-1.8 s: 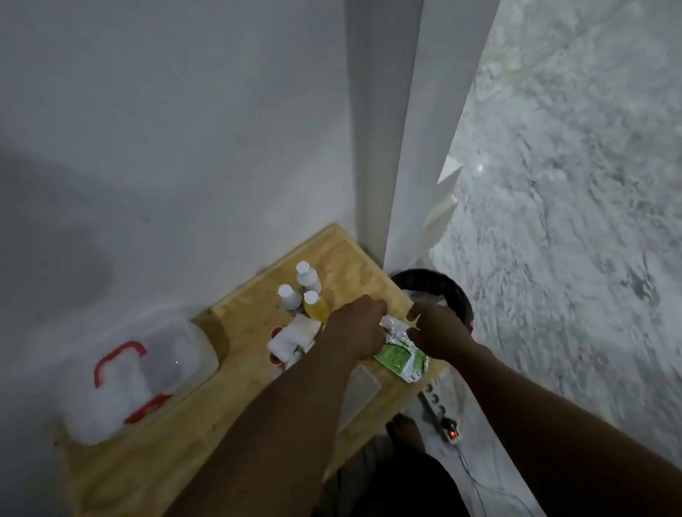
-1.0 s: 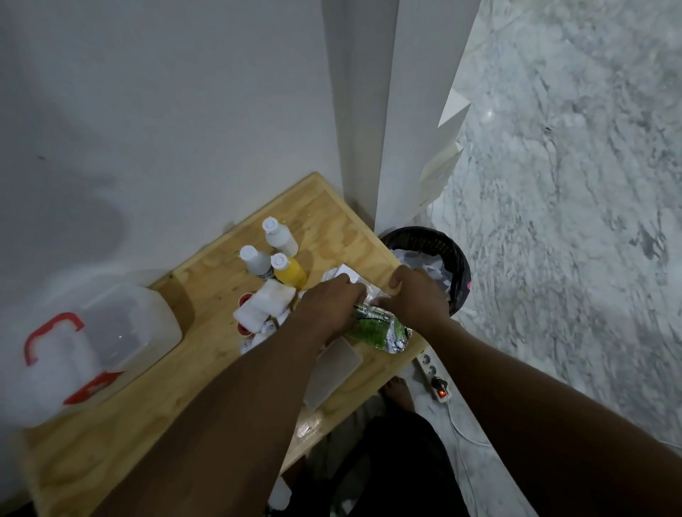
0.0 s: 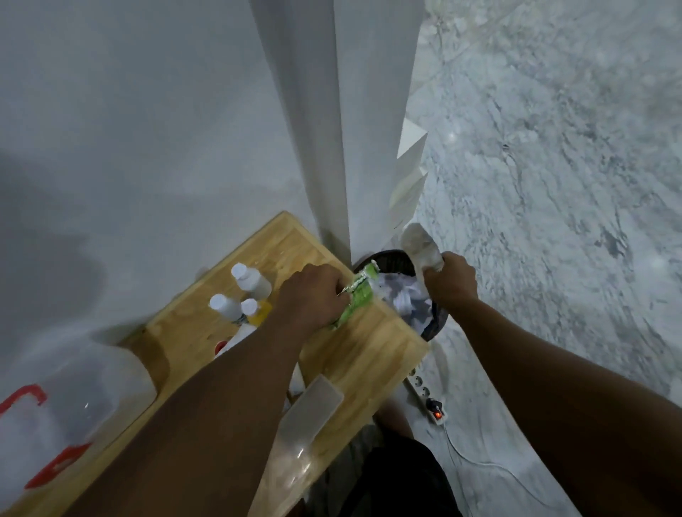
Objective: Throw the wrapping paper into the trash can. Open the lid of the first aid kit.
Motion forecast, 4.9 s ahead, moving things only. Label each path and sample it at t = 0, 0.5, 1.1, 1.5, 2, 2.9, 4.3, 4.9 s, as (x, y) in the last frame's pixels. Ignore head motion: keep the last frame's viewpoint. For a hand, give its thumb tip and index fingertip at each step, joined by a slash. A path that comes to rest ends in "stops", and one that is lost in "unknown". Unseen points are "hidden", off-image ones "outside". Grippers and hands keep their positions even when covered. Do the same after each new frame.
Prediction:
green foil wrapper: (358, 292) (402, 280) (393, 308) (393, 308) hidden hidden hidden hidden
clear silvery wrapper: (422, 249) (432, 280) (416, 297) (417, 295) hidden hidden hidden hidden
white first aid kit box: (59, 421) (59, 421) (59, 421) (59, 421) (59, 421) (59, 421) (143, 438) (140, 452)
clear kit lid with red handle: (37, 416) (37, 416) (37, 416) (37, 416) (37, 416) (37, 416) outside outside
left hand: (349, 292)/(339, 296) (405, 267)/(398, 264) (403, 282)/(394, 278) (416, 247)/(405, 243) (170, 179)/(166, 176) outside outside outside
right hand: (431, 269)/(432, 275) (442, 283)/(450, 286) (424, 294)/(433, 299) (430, 241)/(433, 250) (202, 151)/(215, 163) (28, 398)/(74, 346) (113, 510)/(150, 435) (114, 503)/(162, 431)

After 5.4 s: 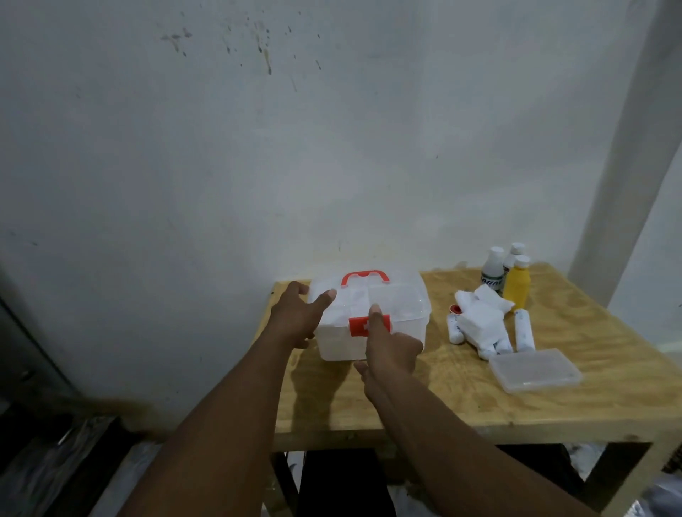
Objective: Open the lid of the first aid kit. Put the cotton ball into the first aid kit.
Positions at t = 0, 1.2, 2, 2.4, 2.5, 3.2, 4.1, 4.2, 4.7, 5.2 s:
white first aid kit box: (370, 325) (373, 320) (373, 320) (373, 316) (373, 316) (381, 322) (390, 324) (389, 324) (386, 320) (384, 316)
clear kit lid with red handle: (368, 294) (352, 245) (352, 264) (356, 280) (356, 279) hidden hidden hidden (367, 277) (367, 277)
flat clear plastic case: (535, 370) (535, 370) (535, 370) (535, 370) (535, 370) (535, 370) (529, 365) (506, 324) (417, 287) hidden
left hand: (334, 290)/(309, 290) (327, 240)/(318, 245) (307, 266)/(308, 265) (311, 278)/(315, 286) (313, 277)/(316, 289) (322, 307)/(315, 299) (326, 310)/(322, 298) (328, 310)/(323, 300) (328, 307)/(327, 309) (329, 308)/(327, 310)
right hand: (372, 307)/(398, 329) (368, 209)/(364, 230) (403, 261)/(398, 257) (404, 265)/(411, 274) (402, 263)/(411, 275) (489, 313)/(495, 323) (495, 368)/(508, 338) (481, 309)/(497, 311) (407, 264)/(430, 247) (401, 311)/(407, 306)

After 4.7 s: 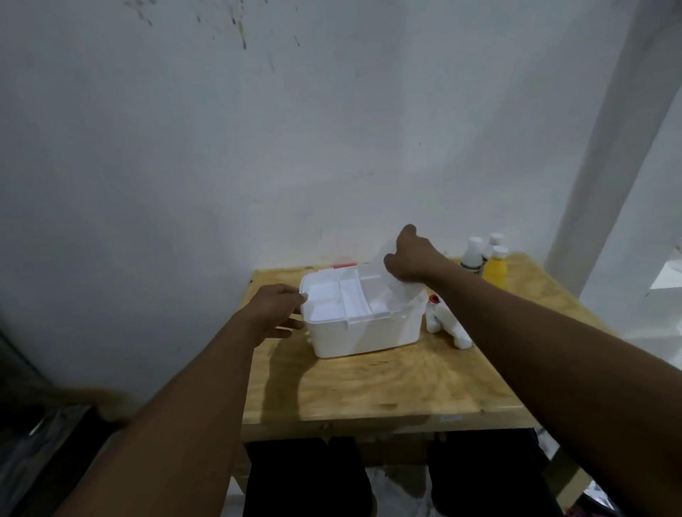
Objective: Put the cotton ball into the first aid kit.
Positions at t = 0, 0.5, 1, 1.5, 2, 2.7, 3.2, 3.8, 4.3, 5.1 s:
white cotton pad: hidden hidden hidden hidden hidden hidden (469, 298) (459, 286) (447, 270) (430, 257)
white cotton pad: hidden hidden hidden hidden hidden hidden hidden (456, 320) (456, 320) (466, 307)
left hand: (306, 296)/(305, 299) (307, 297)/(305, 299) (308, 297)/(306, 298) (308, 297)/(305, 299) (308, 296)/(306, 299) (346, 259)/(340, 248) (457, 305)/(477, 290) (455, 277)/(456, 264) (443, 263)/(441, 258) (431, 253)/(429, 245)
right hand: (387, 254)/(411, 236) (380, 301)/(386, 296) (374, 268)/(388, 286) (370, 247)/(365, 301) (362, 251)/(355, 299) (473, 269)/(477, 270) (489, 322)/(488, 322) (472, 311)/(472, 315) (473, 312)/(479, 315) (468, 303)/(470, 307)

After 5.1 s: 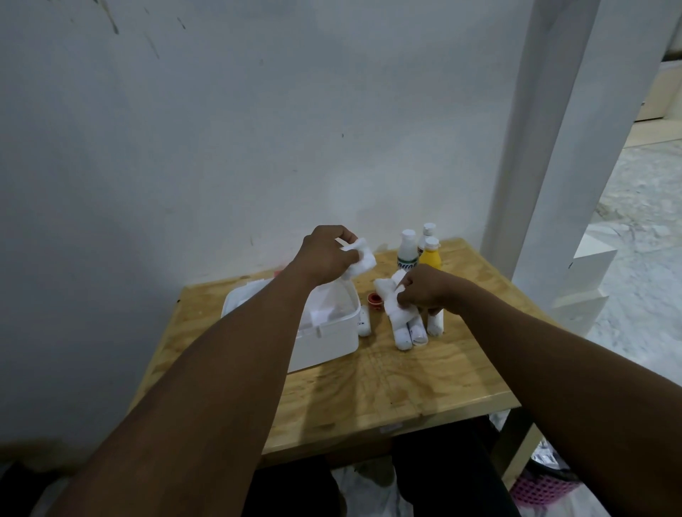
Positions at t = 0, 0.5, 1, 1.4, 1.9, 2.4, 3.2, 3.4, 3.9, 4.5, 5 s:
white cotton pad: (359, 258) (320, 253) (328, 259) (341, 268) (339, 270) (281, 254) (241, 286) (241, 286) (245, 297) stops
white cotton pad: (403, 281) (403, 281) (403, 281) (403, 281) (399, 279) (361, 241) (240, 325) stops
white cotton pad: (401, 306) (375, 270) (397, 297) (413, 310) stops
left hand: (360, 254)/(358, 245) (319, 247)/(321, 239) (324, 253)/(324, 248) (338, 260)/(338, 256) (337, 263)/(333, 258) (274, 248)/(274, 243) (233, 281)/(229, 279) (233, 282)/(230, 280) (242, 290)/(238, 286) (245, 299)/(250, 297) (335, 262)/(337, 258)
right hand: (403, 301)/(406, 304) (386, 269)/(376, 261) (400, 282)/(395, 285) (414, 287)/(418, 289) (401, 286)/(402, 272) (378, 228)/(358, 228) (254, 313)/(253, 303) (259, 324)/(248, 312) (259, 313)/(255, 310) (266, 312)/(258, 311) (406, 284)/(406, 280)

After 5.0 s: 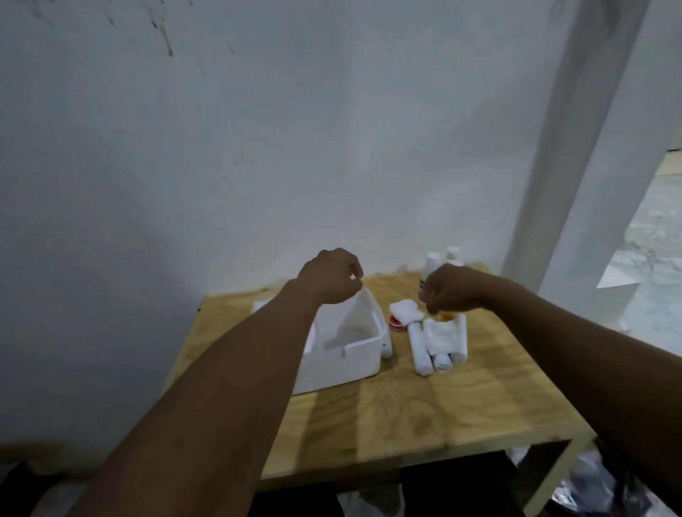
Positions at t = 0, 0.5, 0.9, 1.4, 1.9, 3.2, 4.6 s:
white cotton pad: (406, 311) (412, 314) (411, 293) (284, 258) (268, 311) stops
white cotton pad: (442, 336) (440, 336) (435, 306) (309, 281) (261, 338) stops
small white medicine bottle: (387, 344) (387, 344) (387, 344) (387, 344) (387, 344) (387, 344) (296, 329)
left hand: (360, 282)/(361, 278) (403, 310)/(400, 296) (405, 288)/(409, 283) (274, 260)/(271, 247) (260, 313)/(251, 306) (263, 313)/(254, 318) (249, 321)/(252, 326)
right hand: (430, 308)/(429, 304) (435, 342)/(438, 327) (438, 303)/(435, 302) (324, 278)/(325, 265) (278, 336)/(281, 328) (388, 303)/(386, 314) (289, 329)/(296, 315)

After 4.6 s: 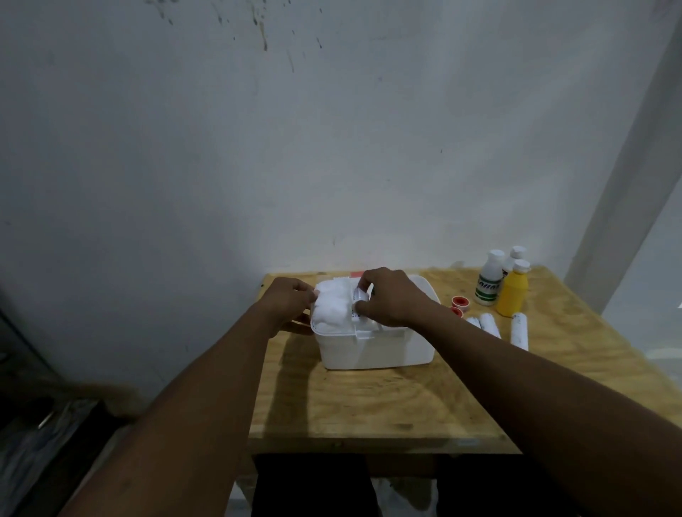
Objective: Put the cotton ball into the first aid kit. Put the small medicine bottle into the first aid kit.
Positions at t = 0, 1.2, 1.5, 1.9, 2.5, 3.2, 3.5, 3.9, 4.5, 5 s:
small red and white round container: (456, 312) (456, 312) (455, 313) (455, 314) (421, 260) (361, 299) stops
small red and white round container: (460, 304) hidden hidden (460, 293) (408, 238) (358, 266) (363, 276) (364, 281) (365, 285) (363, 287)
left hand: (317, 296)/(318, 301) (448, 278)/(451, 274) (456, 298)/(462, 298) (456, 297)/(457, 293) (415, 243)/(403, 239) (358, 270)/(355, 263) (360, 281)/(363, 276) (361, 285)/(362, 279) (367, 285)/(362, 283) (356, 288)/(364, 286)
right hand: (356, 306)/(362, 294) (456, 314)/(454, 312) (459, 314)/(458, 313) (455, 315)/(459, 314) (417, 260)/(422, 259) (361, 301)/(358, 294) (379, 286)/(370, 290) (384, 291)/(374, 289) stops

